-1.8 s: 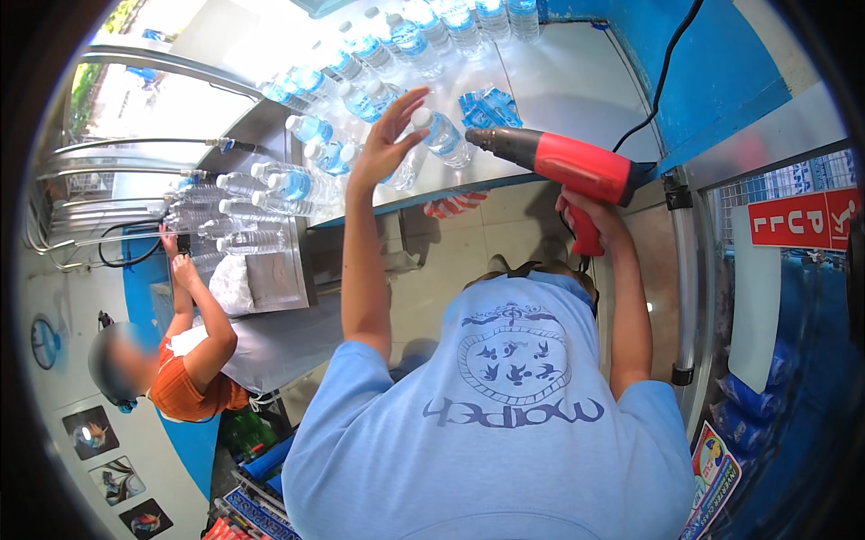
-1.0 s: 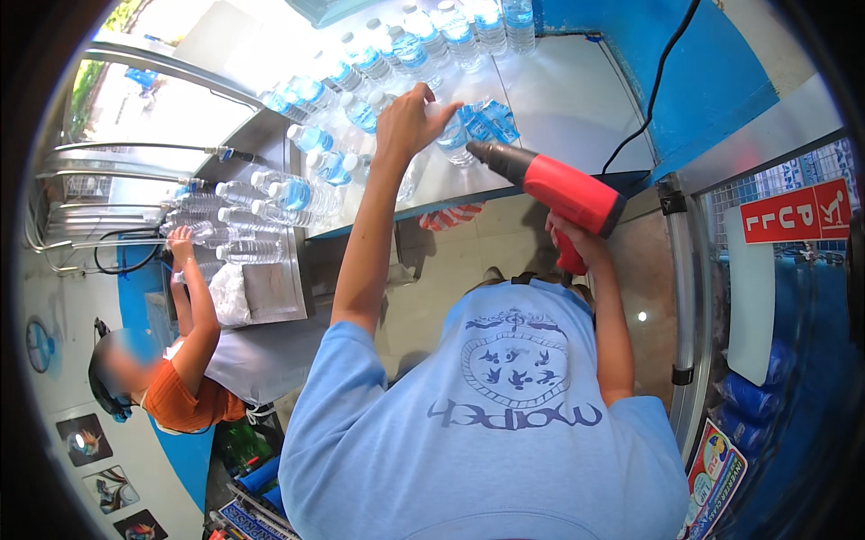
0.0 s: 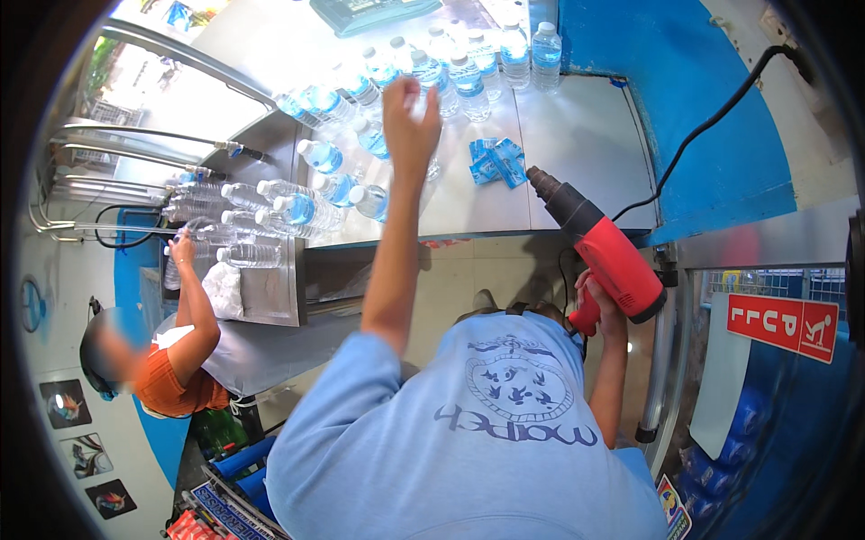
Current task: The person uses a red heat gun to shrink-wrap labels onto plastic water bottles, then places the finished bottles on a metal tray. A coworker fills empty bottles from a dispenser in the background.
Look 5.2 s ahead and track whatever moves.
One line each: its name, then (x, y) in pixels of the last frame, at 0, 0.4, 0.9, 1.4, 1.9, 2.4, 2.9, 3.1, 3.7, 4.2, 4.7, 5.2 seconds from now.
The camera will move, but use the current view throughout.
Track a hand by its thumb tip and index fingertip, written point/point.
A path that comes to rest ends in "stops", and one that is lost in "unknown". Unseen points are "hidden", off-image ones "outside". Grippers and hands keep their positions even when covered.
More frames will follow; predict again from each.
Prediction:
red heat gun: (605, 248) (601, 241) (600, 263) (559, 218) (554, 219) (555, 227) (573, 239) (616, 247) (617, 254) (581, 246) (574, 255) (538, 251)
water bottle with blue label: hidden (410, 145) (447, 167) (448, 168) (448, 173) (450, 162) (462, 147) (510, 110) (520, 79) stops
water bottle with blue label: (372, 202) (372, 202) (372, 202) (372, 202) (372, 202) (372, 202) (372, 202) (372, 202) (372, 202) (379, 201) (418, 197) (412, 201)
left hand: (442, 96)/(415, 86) (442, 151)/(390, 152) (463, 185)/(434, 153) (457, 188)/(447, 154) (441, 164)/(445, 133) (457, 124)/(429, 128) (469, 117)/(451, 100) (518, 80)/(499, 68) (490, 116)/(464, 96) (406, 204)/(362, 200) (445, 207)/(406, 187) (427, 219)/(407, 181)
right hand: (588, 279)/(582, 283) (586, 274)/(582, 272) (583, 294)/(583, 291) (553, 252)/(551, 252) (549, 250)/(548, 254) (542, 252)/(538, 259) (561, 262)/(554, 272) (596, 272)/(586, 281) (599, 280)/(598, 270) (568, 277)/(564, 281) (561, 284)/(559, 290) (534, 284)/(532, 284)

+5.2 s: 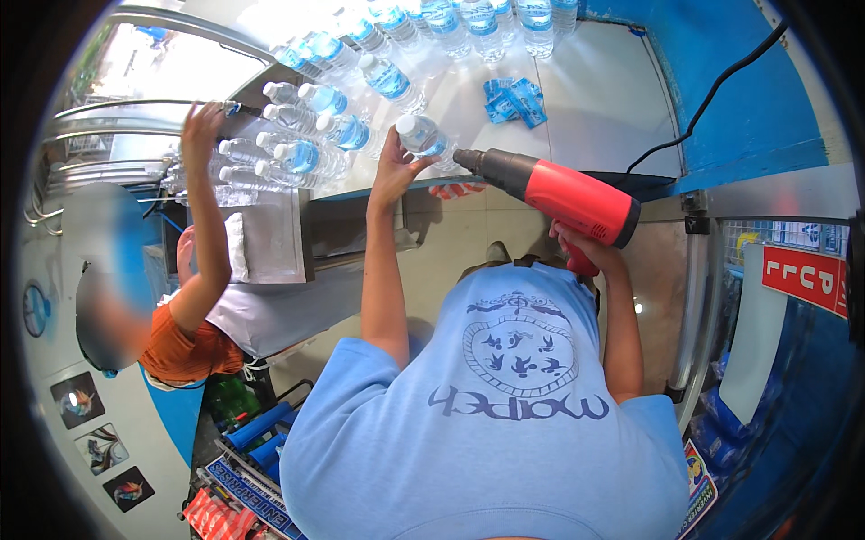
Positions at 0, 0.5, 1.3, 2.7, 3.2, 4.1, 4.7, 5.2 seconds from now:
red heat gun: (561, 193) (553, 187) (569, 180) (571, 178) (572, 178) (604, 177) (616, 174) (618, 184)
water bottle with blue label: (424, 139) (423, 138) (429, 139) (422, 143) (418, 140) (424, 94) (384, 43) (382, 40)
left hand: (440, 159)/(418, 121) (440, 160)/(418, 123) (437, 122)/(425, 103) (397, 158)/(399, 119) (431, 139)/(399, 129) (407, 80)/(389, 64) (385, 23)/(360, 26) (379, 76)/(347, 61)
right hand: (558, 227)/(555, 228) (548, 218)/(545, 227) (560, 215)/(557, 217) (573, 214)/(568, 209) (571, 215)/(567, 209) (594, 206)/(589, 204) (604, 202)/(600, 192) (604, 214)/(599, 203)

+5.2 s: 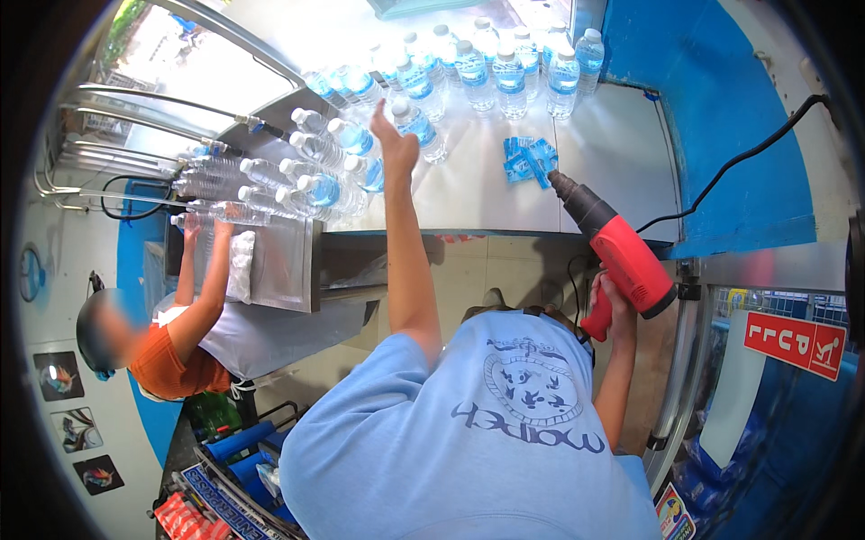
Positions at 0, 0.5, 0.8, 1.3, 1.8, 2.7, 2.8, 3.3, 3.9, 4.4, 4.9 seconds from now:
red heat gun: (620, 250) (609, 261) (583, 231) (568, 206) (565, 207) (558, 223) (558, 222) (559, 215) (614, 231) (609, 241) (588, 257)
water bottle with blue label: (418, 130) (449, 164) (448, 167) (448, 170) (448, 168) (460, 159) (460, 158) (461, 158) (454, 100) (450, 94) (450, 94)
water bottle with blue label: (368, 173) (368, 173) (368, 173) (368, 173) (368, 173) (368, 173) (368, 173) (368, 173) (368, 173) (368, 173) (421, 181)
left hand: (407, 121)/(377, 100) (446, 148)/(426, 134) (461, 184)/(432, 143) (454, 183)/(441, 147) (454, 183)/(438, 140) (469, 123)/(435, 125) (469, 126)/(435, 124) (465, 137)/(439, 123) (458, 74)/(426, 64) (401, 183)/(354, 179) (421, 193)/(423, 162)
right hand: (605, 277)/(601, 266) (593, 288)/(589, 280) (579, 264)/(573, 257) (566, 237)/(559, 231) (562, 237)/(555, 233) (548, 252)/(545, 259) (549, 250)/(546, 258) (552, 244)/(549, 248) (600, 258)/(593, 268) (598, 273)/(593, 278) (578, 290)/(578, 295)

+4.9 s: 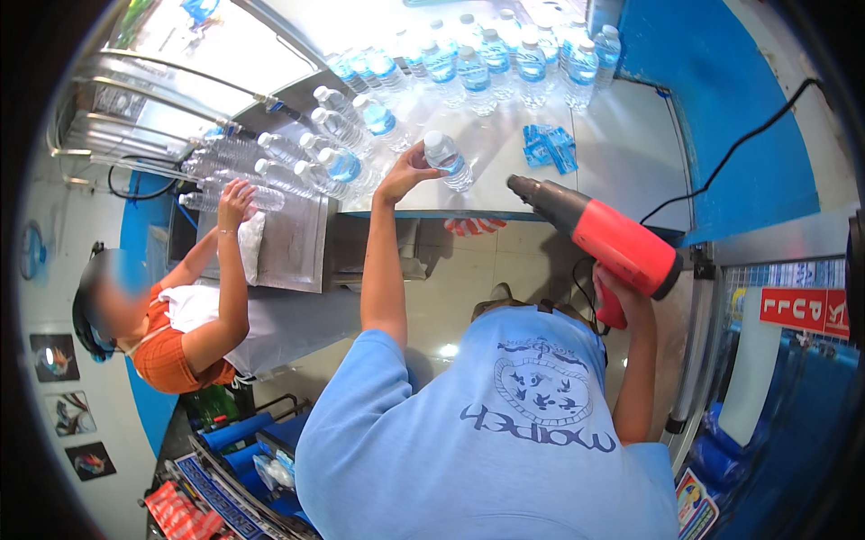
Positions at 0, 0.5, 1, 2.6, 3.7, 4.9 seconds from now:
red heat gun: (608, 236) (573, 205) (564, 199) (635, 215) (621, 219) (573, 181)
water bottle with blue label: (446, 158) (453, 160) (454, 160) (412, 81) stops
water bottle with blue label: (377, 117) (377, 117) (377, 117) (377, 117) (467, 146) (461, 144)
left hand: (442, 173)/(444, 144) (446, 174)/(451, 141) (443, 165)/(446, 128) (410, 54)/(392, 65) (467, 136)/(469, 116) (456, 160)/(452, 128)
right hand: (600, 268)/(598, 274) (566, 239)/(563, 243) (560, 232)/(558, 237) (623, 241)/(616, 252) (609, 248)/(604, 251) (569, 211)/(561, 206)

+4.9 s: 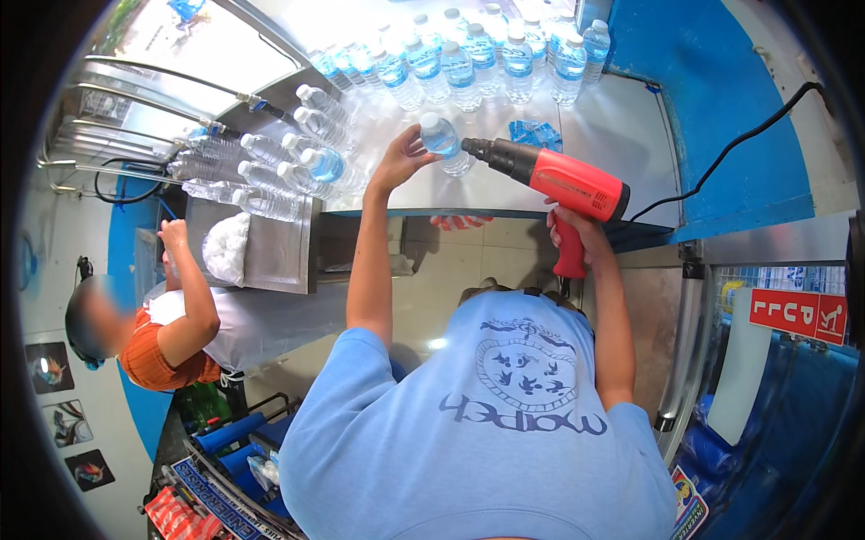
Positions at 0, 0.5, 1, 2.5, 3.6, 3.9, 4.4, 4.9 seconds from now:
red heat gun: (560, 178) (573, 192) (558, 185) (622, 146) (561, 199) (553, 177) (543, 169) (549, 167)
water bottle with blue label: (326, 165) (326, 165) (326, 165) (326, 165) (425, 153) stops
left hand: (440, 157)/(436, 125) (456, 108)/(422, 107) (458, 107)/(428, 99) (320, 162)/(298, 157) (428, 169)/(424, 143) (428, 169)/(424, 144) (428, 171)/(424, 145) (417, 134)/(422, 123)
right hand: (555, 209)/(547, 204) (562, 223)/(555, 214) (545, 212)/(540, 208) (625, 177)/(639, 153) (555, 235)/(555, 233) (552, 210)/(549, 208) (547, 199)/(539, 194) (552, 198)/(547, 194)

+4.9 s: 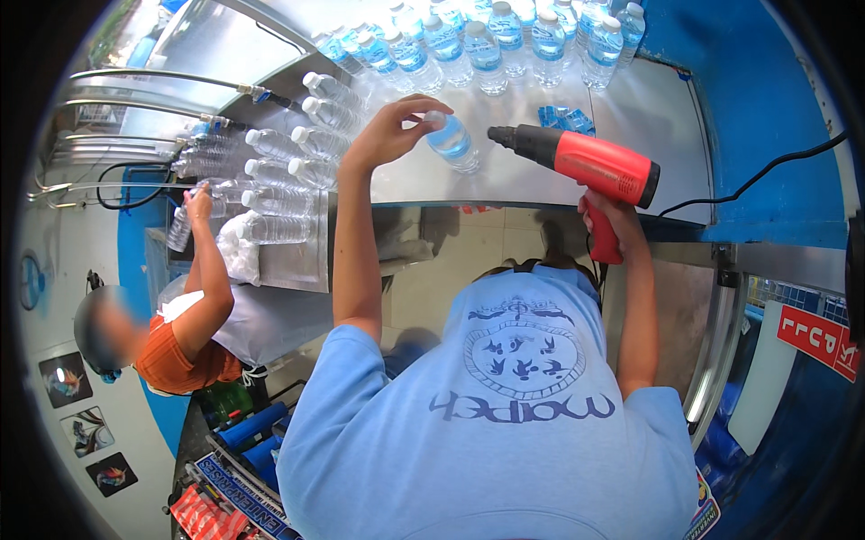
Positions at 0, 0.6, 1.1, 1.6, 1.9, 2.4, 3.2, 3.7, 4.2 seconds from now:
red heat gun: (585, 161) (579, 174) (644, 138) (644, 115) (652, 103) stops
water bottle with blue label: (450, 140) (456, 123) (395, 96) (352, 69) (346, 69) hidden hidden hidden hidden
clear water bottle with white cap: (331, 92) (331, 92) (331, 92) (336, 98) (339, 101) (344, 106) (436, 98) (436, 113) (436, 113)
clear water bottle with white cap: hidden hidden hidden hidden hidden hidden (323, 117) (356, 111) (395, 116)
blue plastic label sleeve: hidden hidden hidden hidden hidden (583, 134) (603, 131) (573, 115) (433, 91)
left hand: (442, 123)/(447, 111) (460, 90)/(425, 99) (390, 73)/(369, 78) (350, 57)/(334, 53) (342, 67)/(322, 59) (343, 79)/(327, 81) (450, 88)/(435, 82) (358, 104)/(350, 91) (405, 117)/(395, 94)
right hand: (589, 194)/(582, 188) (574, 207)/(570, 203) (632, 184)/(647, 155) (648, 150)/(661, 120) (655, 137)/(672, 111) (584, 138)/(595, 127) (617, 125)/(623, 122) (573, 113)/(585, 113) (451, 97)/(448, 84)

